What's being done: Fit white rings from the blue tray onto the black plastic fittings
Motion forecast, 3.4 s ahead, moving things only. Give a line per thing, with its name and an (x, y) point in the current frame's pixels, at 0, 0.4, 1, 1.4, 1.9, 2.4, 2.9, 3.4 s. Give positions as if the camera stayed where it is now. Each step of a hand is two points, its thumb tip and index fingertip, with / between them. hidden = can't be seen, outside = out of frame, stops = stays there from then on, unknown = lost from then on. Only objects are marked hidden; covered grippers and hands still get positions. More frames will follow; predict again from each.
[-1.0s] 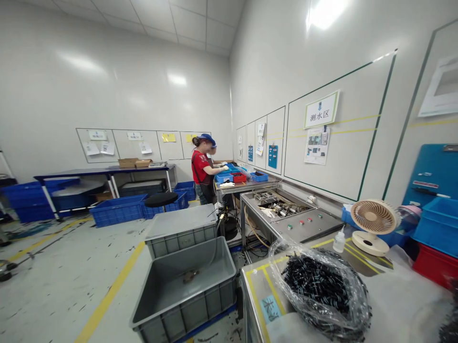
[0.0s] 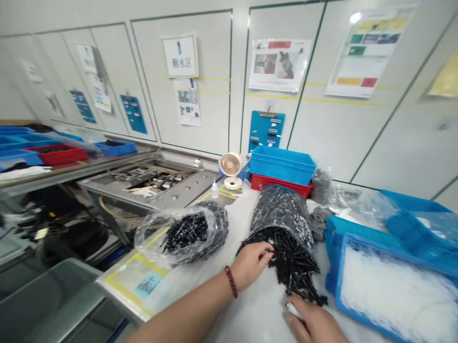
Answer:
silver ring applicator tool: (293, 310) (286, 307) (286, 304) (292, 308) (306, 294) (308, 291) (306, 297) (302, 307)
bunch of black plastic fittings: hidden hidden hidden hidden hidden hidden (284, 281) (287, 296)
pile of loose black fittings: (288, 259) (301, 268) (293, 261) (288, 268) (283, 274) (281, 269) stops
left hand: (270, 254)/(274, 253) (271, 247)/(281, 244) (282, 240)/(287, 240) (274, 273)/(285, 268) (276, 266)/(276, 264) (283, 260)/(284, 264) (288, 282)/(290, 286) (290, 298)/(290, 298)
right hand: (291, 314)/(282, 307) (285, 317)/(283, 312) (285, 315)/(286, 310) (293, 316)/(291, 316) (302, 296)/(299, 302) (306, 289)/(299, 296) (305, 297)/(304, 310) (303, 308)/(302, 318)

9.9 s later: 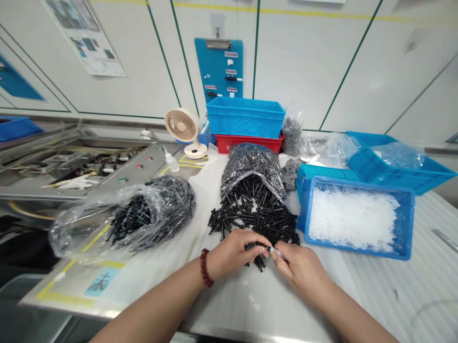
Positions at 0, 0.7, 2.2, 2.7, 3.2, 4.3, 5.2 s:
silver ring applicator tool: (276, 252) (279, 242) (275, 251) (275, 250) (279, 254) (277, 241) (272, 253)
bunch of black plastic fittings: (256, 246) (242, 223) (256, 247) (255, 244) (256, 247) (242, 230) (250, 244)
left hand: (267, 248)/(272, 249) (259, 231)/(257, 226) (270, 250)/(273, 247) (264, 245)/(271, 245) (265, 248)/(271, 248) (241, 232)/(247, 231) (257, 247)/(259, 246)
right hand: (275, 253)/(278, 262) (279, 245)/(275, 246) (277, 254)/(277, 262) (277, 253)/(276, 262) (274, 251)/(281, 264) (280, 246)/(271, 243) (278, 256)/(273, 262)

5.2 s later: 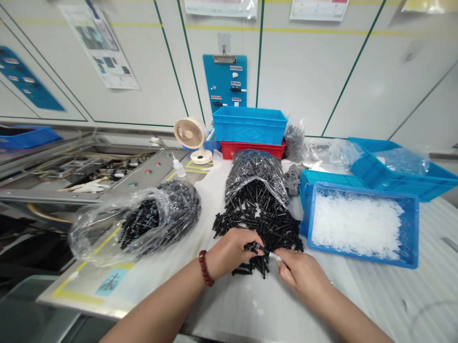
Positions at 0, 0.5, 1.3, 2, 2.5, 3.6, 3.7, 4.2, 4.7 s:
silver ring applicator tool: (276, 257) (277, 262) (279, 262) (280, 248) (278, 248) (275, 257) (274, 259) (279, 263) (274, 257)
bunch of black plastic fittings: (254, 248) (257, 255) (258, 255) (234, 218) (245, 231) (253, 247) (256, 253) (257, 254) (252, 249)
left hand: (260, 250)/(263, 250) (266, 257)/(268, 262) (266, 256)/(270, 258) (250, 223)/(245, 222) (248, 230)/(249, 230) (261, 253)/(263, 253) (264, 255)/(266, 256) (267, 258)/(268, 257) (263, 251)/(267, 253)
right hand: (282, 261)/(276, 266) (277, 263)/(278, 272) (275, 260)/(282, 271) (280, 250)/(276, 252) (284, 253)/(277, 254) (281, 262)/(277, 267) (280, 262)/(276, 267) (274, 260)/(283, 272) (280, 261)/(270, 263)

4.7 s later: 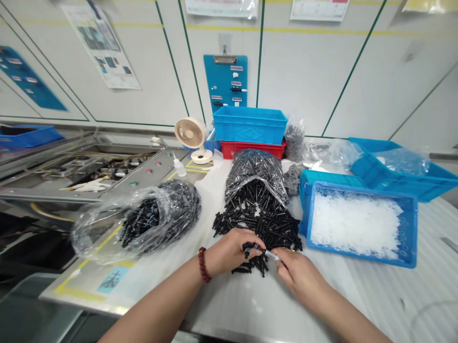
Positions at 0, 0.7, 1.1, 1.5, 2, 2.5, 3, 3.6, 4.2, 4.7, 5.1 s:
silver ring applicator tool: (273, 256) (277, 262) (279, 263) (287, 249) (289, 246) (288, 241) (299, 231) (279, 237) (277, 247) (272, 258) (276, 261)
bunch of black plastic fittings: (251, 249) (253, 254) (254, 256) (239, 226) (235, 218) hidden hidden hidden hidden hidden hidden
black plastic fitting: hidden hidden hidden hidden hidden hidden hidden (260, 233) (258, 241) (256, 252) (262, 258)
left hand: (262, 250)/(266, 252) (266, 256)/(268, 257) (265, 259)/(268, 260) (256, 230)/(256, 229) (250, 220)/(246, 218) (136, 203)/(142, 202) (216, 238)/(220, 238) (257, 232)/(261, 230) (255, 239)/(257, 242) (261, 252)/(263, 255) (265, 260)/(267, 259)
right hand: (278, 261)/(269, 262) (274, 261)/(281, 272) (273, 260)/(283, 272) (281, 248)/(289, 262) (283, 246)/(286, 253) (284, 246)/(280, 244) (295, 238)/(289, 225) (285, 243)/(275, 234) (283, 252)/(275, 255) (279, 260)/(272, 264) (273, 259)/(282, 272)

